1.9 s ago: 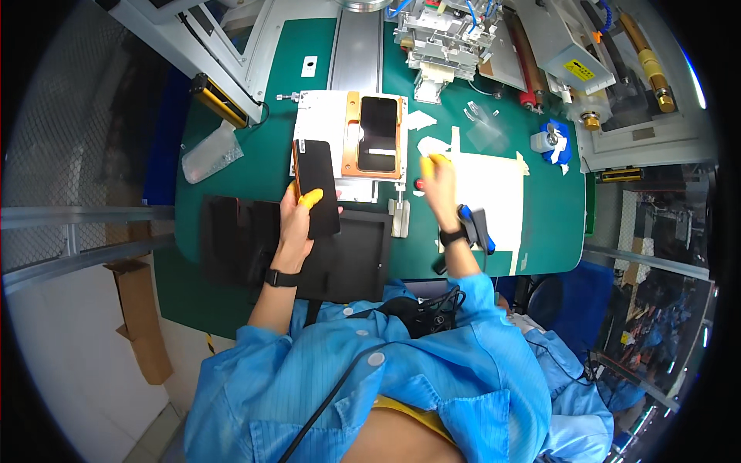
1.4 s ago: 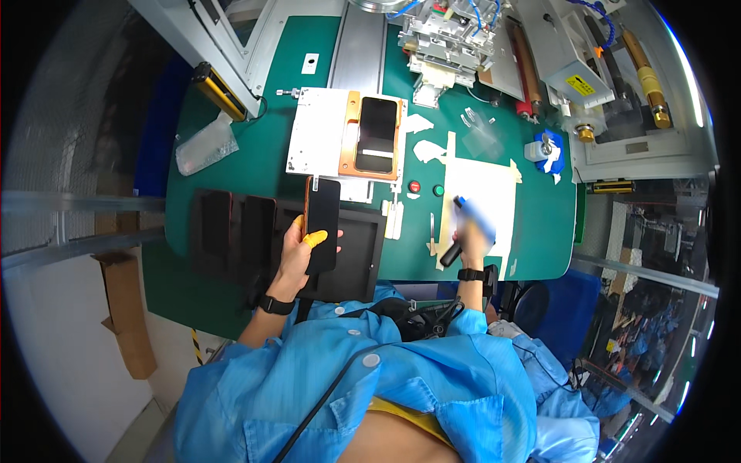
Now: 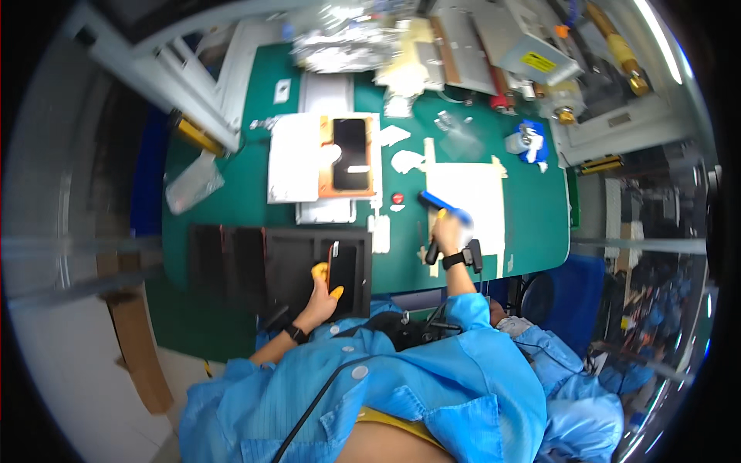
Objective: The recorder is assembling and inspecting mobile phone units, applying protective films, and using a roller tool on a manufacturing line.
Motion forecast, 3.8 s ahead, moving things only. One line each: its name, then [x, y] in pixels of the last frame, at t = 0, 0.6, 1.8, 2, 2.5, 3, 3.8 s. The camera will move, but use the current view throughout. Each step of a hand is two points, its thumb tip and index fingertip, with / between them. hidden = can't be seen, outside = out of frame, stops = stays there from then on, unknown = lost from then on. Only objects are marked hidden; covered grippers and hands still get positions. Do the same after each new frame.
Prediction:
black phone with orange edge: [350, 154] [350, 154] [350, 154] [350, 154] [321, 144] [283, 211] [307, 185]
black phone with orange edge: [249, 257] [249, 257] [262, 264] [304, 260] [367, 181] [337, 157] [337, 157]
blue roller with black handle: [443, 215] [449, 235] [455, 236] stops
left hand: [339, 292]/[331, 268] [371, 283]/[373, 264] [260, 234]/[263, 224] [293, 190]/[291, 184] [326, 167]/[322, 160] [291, 229]/[278, 196] [314, 203]/[306, 170]
right hand: [438, 210]/[443, 219] [446, 231]/[445, 241] [270, 269]/[275, 261] [330, 261]/[331, 250] [390, 186]/[393, 168] [388, 182]/[395, 166] [455, 233]/[450, 239]

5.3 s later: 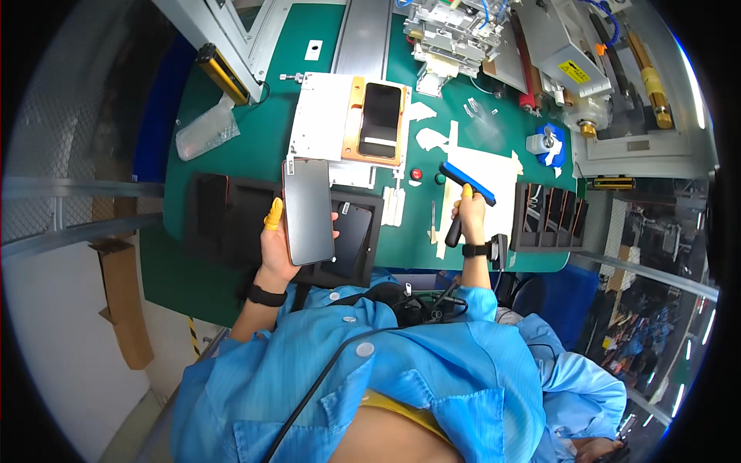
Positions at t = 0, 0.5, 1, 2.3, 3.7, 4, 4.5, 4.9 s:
black phone with orange edge: [308, 211] [352, 214] [301, 230] [311, 227] stops
black phone with orange edge: [380, 119] [380, 119] [380, 119] [380, 119] [288, 201] [313, 199] [287, 217] [280, 218]
black phone with orange edge: [211, 205] [211, 205] [211, 205] [230, 199] [381, 120] stops
blue roller with black handle: [465, 191] [488, 207] [489, 207] [463, 228] [460, 207] [468, 216] [404, 93] [412, 94]
left hand: [276, 201]/[311, 191] [298, 197]/[348, 187] [284, 225]/[278, 218] [212, 233]/[212, 221] [282, 207]/[287, 187] [296, 204]/[304, 187] [284, 223]/[291, 206] [277, 219]/[289, 206]
right hand: [463, 188]/[461, 198] [487, 200]/[482, 210] [481, 200]/[477, 208] [237, 210]/[245, 208] [462, 202]/[464, 209] [464, 209]/[465, 219] [398, 84]/[396, 104] [410, 85]/[407, 106]

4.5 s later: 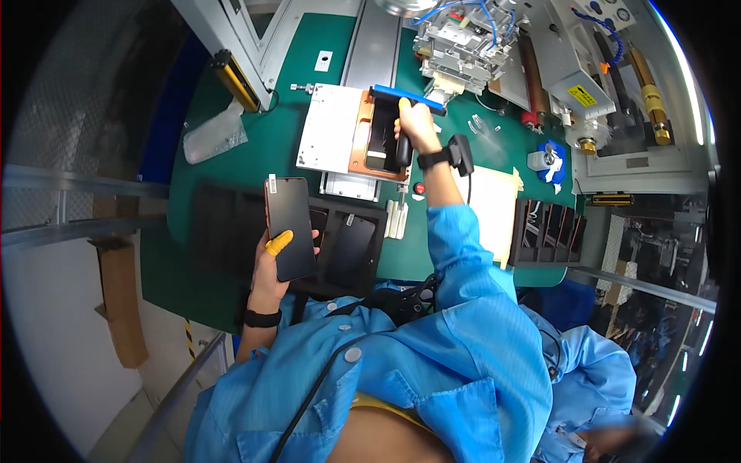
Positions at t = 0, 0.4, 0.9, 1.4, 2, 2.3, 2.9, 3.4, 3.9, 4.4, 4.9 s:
black phone with orange edge: [291, 228] [284, 229] [299, 219] [328, 211] [327, 223] [255, 232] [252, 222] [277, 238] [277, 238] hidden hidden
black phone with orange edge: [575, 233] [575, 233] [575, 233] [575, 233] [575, 233] [575, 233] [575, 233] [575, 233] [515, 250] [479, 256] [361, 240]
black phone with orange edge: [565, 228] [565, 228] [565, 228] [565, 228] [565, 228] [565, 228] [565, 228] [565, 228] [502, 244] [450, 250] [309, 239]
black phone with orange edge: [551, 225] [551, 225] [551, 225] [551, 225] [551, 225] [551, 225] [551, 225] [551, 225] [469, 236] [388, 236] [261, 219]
black phone with orange edge: [531, 222] [531, 222] [531, 222] [531, 222] [531, 222] [531, 222] [531, 222] [531, 222] [435, 228] [328, 233] [216, 217]
blue roller with black handle: [406, 109] [415, 110] [452, 199] [474, 203] [465, 236] stops
black foam slotted tray: [548, 233] [548, 233] [548, 233] [548, 233] [548, 233] [548, 233] [548, 233] [552, 236] [476, 251] [401, 258] [286, 239]
left hand: [286, 234]/[293, 217] [279, 230]/[291, 217] [266, 212]/[306, 206] [280, 199]/[325, 187] [293, 205]/[332, 191] [241, 229]/[237, 216] [256, 228]/[231, 218] [425, 248]/[432, 240] [409, 257]/[414, 229] [279, 255]/[280, 220] [192, 222]/[189, 206]
right hand: [401, 99]/[398, 119] [413, 100]/[409, 121] [453, 206]/[451, 209] [471, 202]/[474, 208] [463, 230]/[461, 240] [452, 234]/[455, 241] [481, 238]/[487, 237] [506, 237]/[509, 235] [527, 250]/[531, 254] [494, 249]/[479, 254] [382, 240]/[391, 244]

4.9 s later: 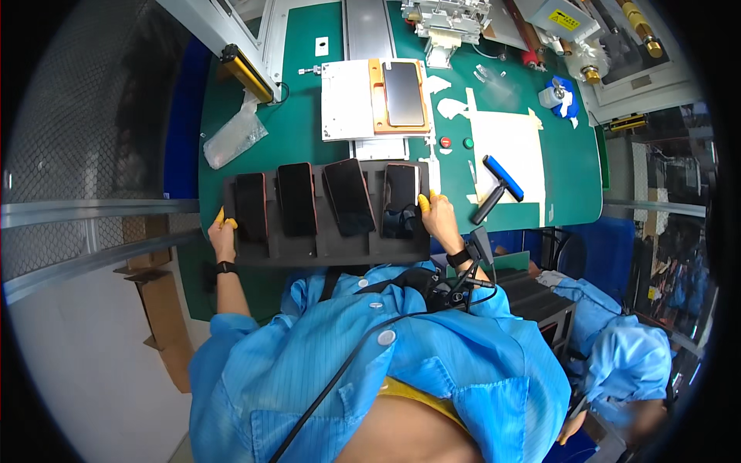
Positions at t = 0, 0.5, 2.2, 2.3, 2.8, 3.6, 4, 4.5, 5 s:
black phone with orange edge: [404, 94] [404, 94] [356, 169] [359, 172] [331, 197] [341, 189] [359, 179] [381, 185] [398, 216]
black phone with orange edge: [399, 201] [399, 94] stops
black phone with orange edge: [348, 198] [327, 196] stops
blue roller with black handle: [500, 184] [500, 184] [497, 183] [501, 179] [417, 69] [431, 140] [487, 161] [501, 187] [496, 187]
left hand: [228, 224]/[222, 211] [238, 195]/[225, 179] [354, 183]/[353, 164] [358, 184]/[358, 166] [333, 210]/[332, 190] [335, 196]/[340, 188] [328, 186]/[356, 178] [375, 199]/[365, 184] [391, 253]/[378, 211]
right hand: [420, 200]/[430, 203] [412, 210]/[413, 196] [495, 183]/[505, 196] [499, 174]/[504, 189] [412, 62]/[415, 85] [432, 144]/[441, 149] [483, 155]/[494, 164] [500, 181]/[504, 193] [486, 189]/[508, 198]

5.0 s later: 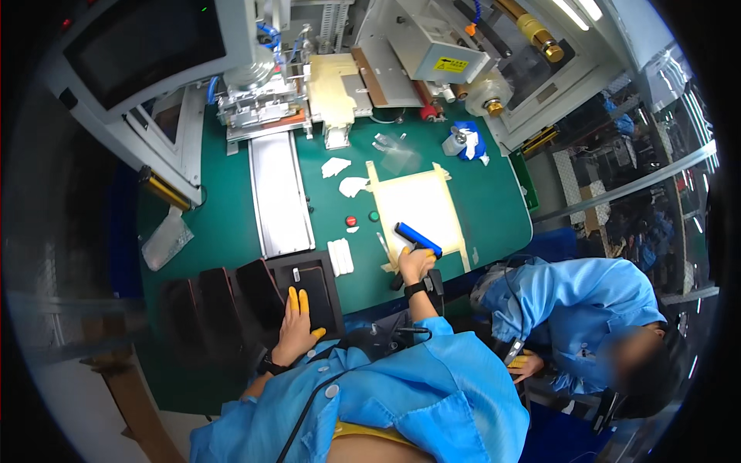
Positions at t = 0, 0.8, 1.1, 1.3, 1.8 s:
black phone with orange edge: [297, 185] [297, 185] [297, 185] [283, 182] [247, 264]
black phone with orange edge: [261, 294] [280, 274] [343, 225] [335, 196] [305, 183]
left hand: [321, 329]/[301, 293] [257, 253]/[259, 247] [297, 188]/[280, 187] [289, 188]/[282, 190] [255, 272]/[251, 255]
right hand: [407, 249]/[431, 252] [295, 283]/[300, 274] [360, 232]/[364, 216] [352, 200]/[355, 187] [340, 195]/[342, 187]

